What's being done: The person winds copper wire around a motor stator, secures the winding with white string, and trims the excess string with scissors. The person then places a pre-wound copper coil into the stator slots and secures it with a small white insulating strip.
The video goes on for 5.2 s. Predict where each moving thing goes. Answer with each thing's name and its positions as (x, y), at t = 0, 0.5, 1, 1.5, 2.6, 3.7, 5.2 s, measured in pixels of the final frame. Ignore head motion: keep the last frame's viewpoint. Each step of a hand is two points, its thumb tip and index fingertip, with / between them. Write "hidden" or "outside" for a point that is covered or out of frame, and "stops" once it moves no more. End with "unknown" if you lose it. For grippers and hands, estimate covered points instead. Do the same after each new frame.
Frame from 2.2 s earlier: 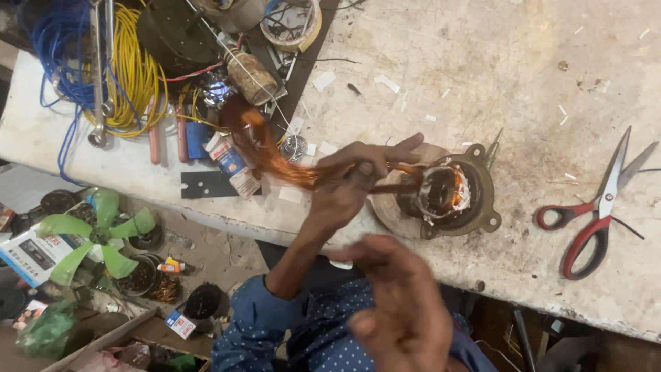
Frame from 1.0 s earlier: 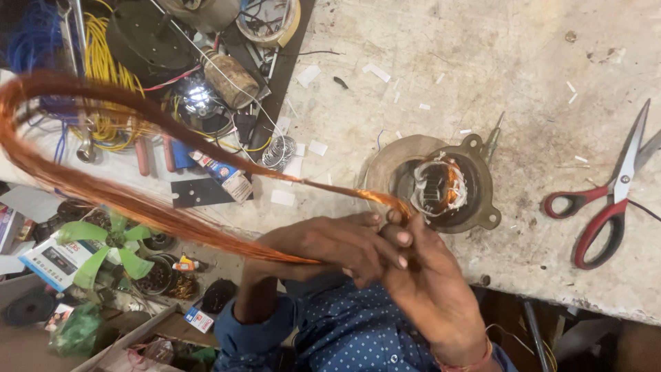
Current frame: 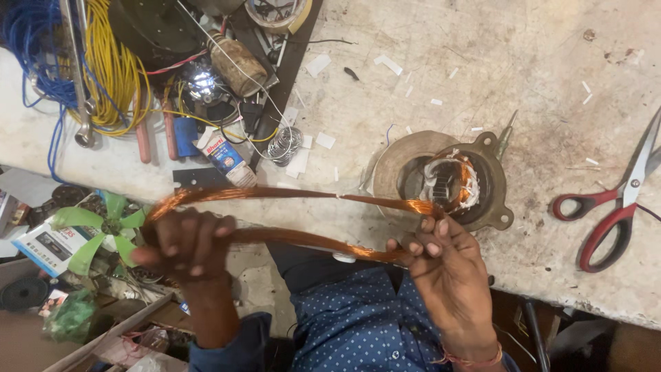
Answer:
copper wire coil: (289, 219) (304, 210) (313, 204) (312, 222) (311, 236) (354, 248) (360, 230)
left hand: (128, 254)/(171, 256) (128, 164)/(157, 201) (164, 157)/(190, 183) (150, 209)/(195, 188) (409, 228)/(438, 205) (396, 197)/(447, 174) (416, 223)/(421, 205)
right hand: (446, 224)/(429, 230) (454, 228)/(432, 239) (452, 234)/(432, 243) (455, 224)/(433, 233) (459, 225)/(429, 234) (454, 239)/(437, 250) (438, 235)/(417, 244)

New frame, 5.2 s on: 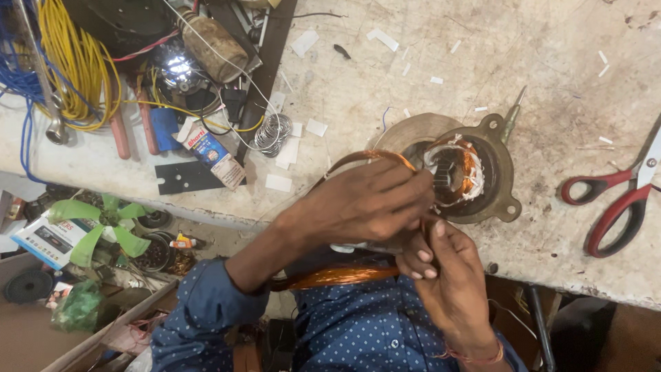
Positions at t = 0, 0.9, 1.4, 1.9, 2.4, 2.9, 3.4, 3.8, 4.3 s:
copper wire coil: (356, 222) (365, 248) (387, 255) (398, 201) (413, 214) (431, 202) (439, 192) (380, 206) (369, 193)
left hand: (415, 213)/(419, 194) (428, 208)/(427, 180) (418, 200)/(439, 175) (424, 156)/(430, 145) (425, 157)/(444, 144) (432, 356)/(408, 258) (397, 340)/(388, 331) (349, 324)/(347, 304) (350, 303)/(346, 270)
right hand: (437, 225)/(416, 234) (450, 226)/(424, 235) (452, 224)/(432, 234) (448, 239)/(428, 246) (463, 258)/(447, 263) (444, 268)/(454, 271) (465, 270)/(463, 276) (440, 265)/(443, 273) (429, 240)/(418, 258)

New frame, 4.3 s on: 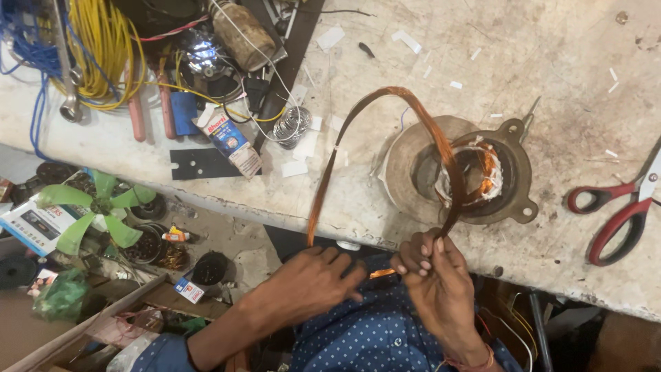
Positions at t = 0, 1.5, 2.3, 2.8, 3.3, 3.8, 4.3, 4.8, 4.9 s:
copper wire coil: (382, 191) (379, 200) (373, 209) (381, 213) (387, 212) (392, 210) (373, 224) (381, 239) (391, 234)
motor stator in metal housing: (484, 174) (484, 176) (481, 172) (500, 168) (502, 169) (499, 169) (472, 169) (485, 184) (490, 168)
left hand: (357, 299)/(354, 266) (447, 173)/(455, 162) (445, 170)/(443, 160) (436, 166)/(446, 150) (448, 157)/(463, 147) (454, 156)/(463, 148) (428, 163)/(438, 152) (437, 189)/(446, 175) (445, 187)/(449, 163)
right hand: (441, 240)/(429, 257) (544, 210)/(527, 196) (521, 201)/(501, 181) (522, 207)/(504, 176) (511, 217)/(507, 187) (504, 197)/(510, 165) (505, 178)/(511, 176) (501, 204)/(501, 188) (503, 191)/(510, 180)

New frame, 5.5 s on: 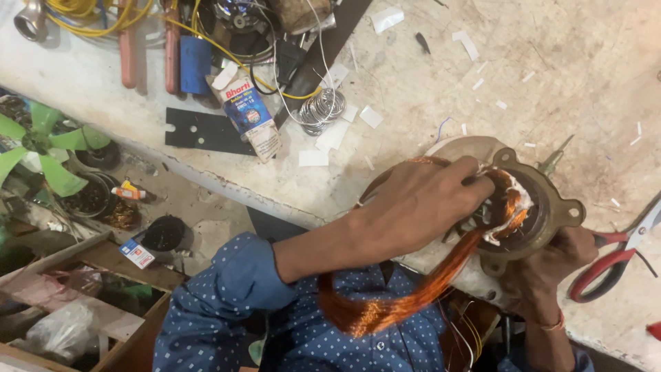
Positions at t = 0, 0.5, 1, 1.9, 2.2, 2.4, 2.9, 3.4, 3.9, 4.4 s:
copper wire coil: (403, 248) (391, 249) (407, 264) (403, 266) (399, 266) (399, 270) (398, 266) (399, 268) (385, 255) (358, 241)
motor stator in metal housing: (522, 211) (506, 197) (523, 201) (510, 199) (510, 201) (509, 203) (510, 205) (512, 205) (504, 202) (469, 205)
left hand: (457, 196)/(475, 181) (445, 197)/(446, 187) (458, 198)/(461, 189) (448, 200)/(465, 179) (442, 198)/(467, 176) (444, 196)/(455, 185) (439, 191)/(449, 181) (444, 181)/(444, 186) (442, 174)/(448, 175) (430, 185)/(428, 181)
right hand: (519, 211)/(531, 216) (516, 212)/(530, 218) (520, 204)/(536, 196) (501, 207)/(519, 179) (526, 192)/(519, 178) (516, 201)/(522, 189) (535, 204)/(536, 192) (523, 200)/(532, 180) (477, 215)/(499, 178) (464, 217)/(472, 195)

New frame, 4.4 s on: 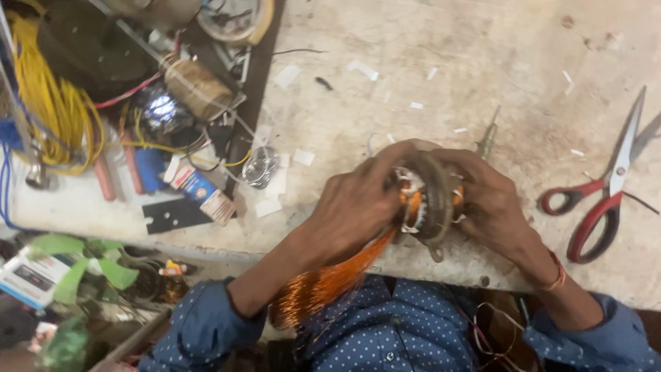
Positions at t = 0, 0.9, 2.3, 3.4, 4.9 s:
copper wire coil: (336, 263) (322, 250) (328, 253) (335, 255) (341, 266)
motor stator in metal housing: (429, 199) (413, 198) (420, 196) (423, 195) (432, 196)
left hand: (386, 192)/(383, 189) (383, 190)/(380, 168) (394, 206)/(400, 186) (383, 196)/(381, 193) (391, 199)/(389, 195)
right hand: (430, 211)/(428, 189) (446, 205)/(434, 200) (440, 201)/(425, 189) (431, 207)/(425, 185) (432, 206)/(429, 184)

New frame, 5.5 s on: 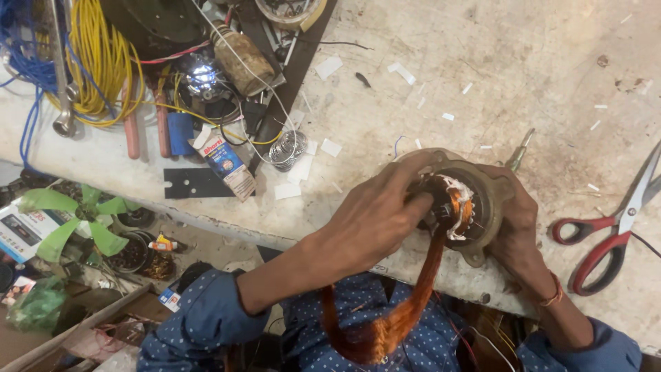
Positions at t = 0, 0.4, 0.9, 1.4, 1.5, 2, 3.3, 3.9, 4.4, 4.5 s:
copper wire coil: (384, 281) (384, 274) (378, 275) (375, 271) (374, 267) (377, 274) (377, 254) stops
small white insulating strip: (311, 148) (311, 148) (311, 148) (311, 148) (311, 148) (311, 148) hidden hidden (327, 136) (342, 142)
left hand: (412, 208)/(417, 196) (408, 204)/(410, 200) (394, 206)/(405, 204) (391, 207)/(408, 202) (389, 206)/(415, 199) (401, 208)/(409, 209) (328, 163)/(349, 137) (302, 176)/(302, 157) (316, 133)/(317, 126) (330, 136)/(332, 130)
right hand: (499, 186)/(470, 171) (464, 194)/(472, 170) (457, 217)/(463, 185) (454, 218)/(464, 184) (457, 220)/(466, 188) (461, 215)/(474, 180) (484, 210)/(487, 201) (502, 206)/(501, 183) (506, 204)/(508, 181) (511, 198)/(514, 178)

